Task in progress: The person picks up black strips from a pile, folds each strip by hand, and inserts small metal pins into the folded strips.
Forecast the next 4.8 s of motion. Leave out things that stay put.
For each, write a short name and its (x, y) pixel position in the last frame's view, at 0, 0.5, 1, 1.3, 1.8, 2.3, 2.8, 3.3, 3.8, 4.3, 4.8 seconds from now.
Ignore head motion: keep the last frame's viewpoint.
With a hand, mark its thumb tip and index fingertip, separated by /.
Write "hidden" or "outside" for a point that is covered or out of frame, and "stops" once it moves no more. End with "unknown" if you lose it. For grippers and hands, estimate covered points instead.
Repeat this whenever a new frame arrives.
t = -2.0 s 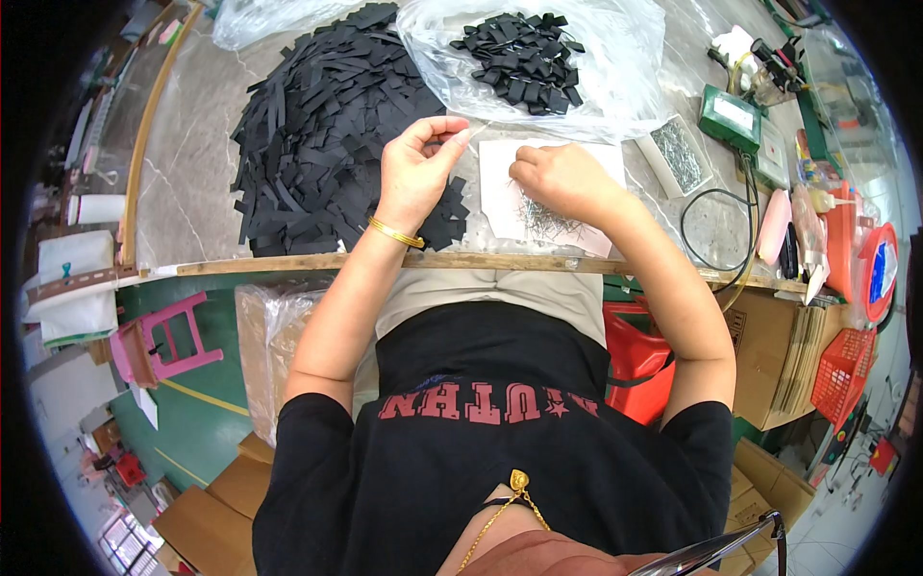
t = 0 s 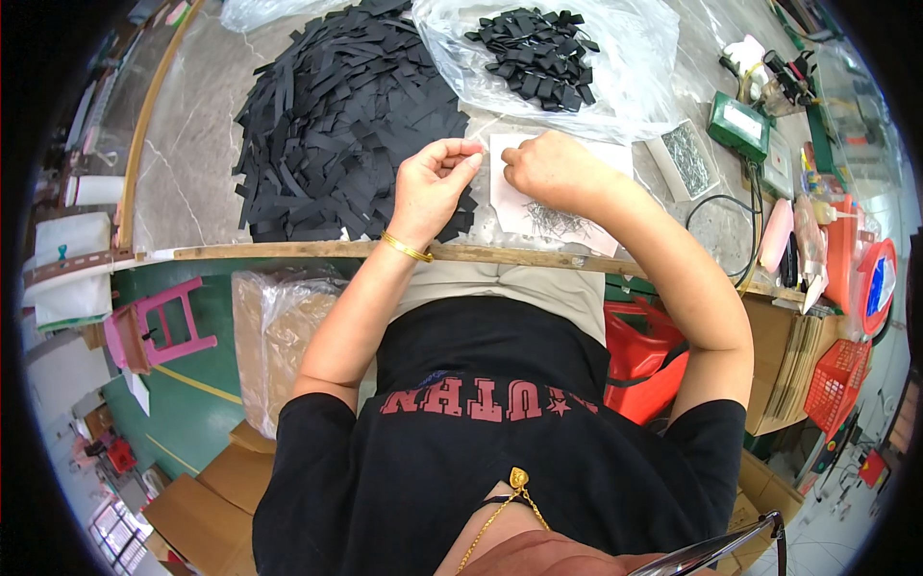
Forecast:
right hand: (528, 179)/(533, 175) (523, 174)/(525, 169) (540, 173)/(536, 168) (538, 172)/(536, 166) (523, 181)/(525, 174) (522, 168)/(515, 166) (521, 194)/(524, 187) (523, 157)/(522, 158) (521, 158)/(516, 160) (536, 237)/(522, 221) (527, 208)/(516, 202)

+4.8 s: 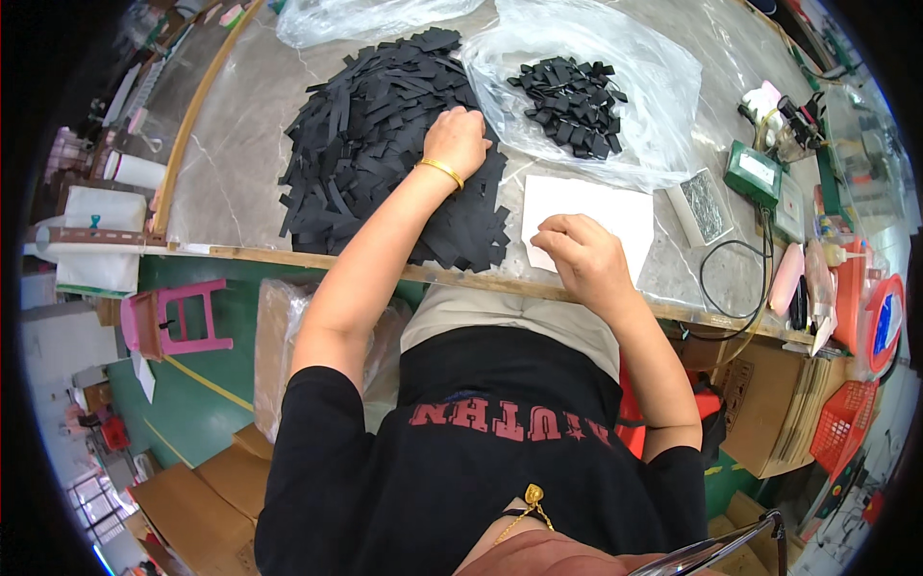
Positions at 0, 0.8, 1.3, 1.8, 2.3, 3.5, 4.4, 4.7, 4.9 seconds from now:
black fabric strip: hidden (525, 204) (535, 209) (532, 212) (542, 209) stops
left hand: (487, 141)/(477, 134) (523, 199)/(527, 196) (524, 212)/(532, 204) (523, 212)/(530, 205) (542, 216)/(545, 202) (529, 216)/(533, 205) stops
right hand: (556, 247)/(547, 240) (536, 241)/(533, 233) (543, 221)/(542, 217) (547, 222)/(547, 215) (560, 210)/(557, 206) (548, 224)/(556, 217) (545, 228)/(554, 221) (548, 226)/(556, 224) (550, 225)/(560, 227)

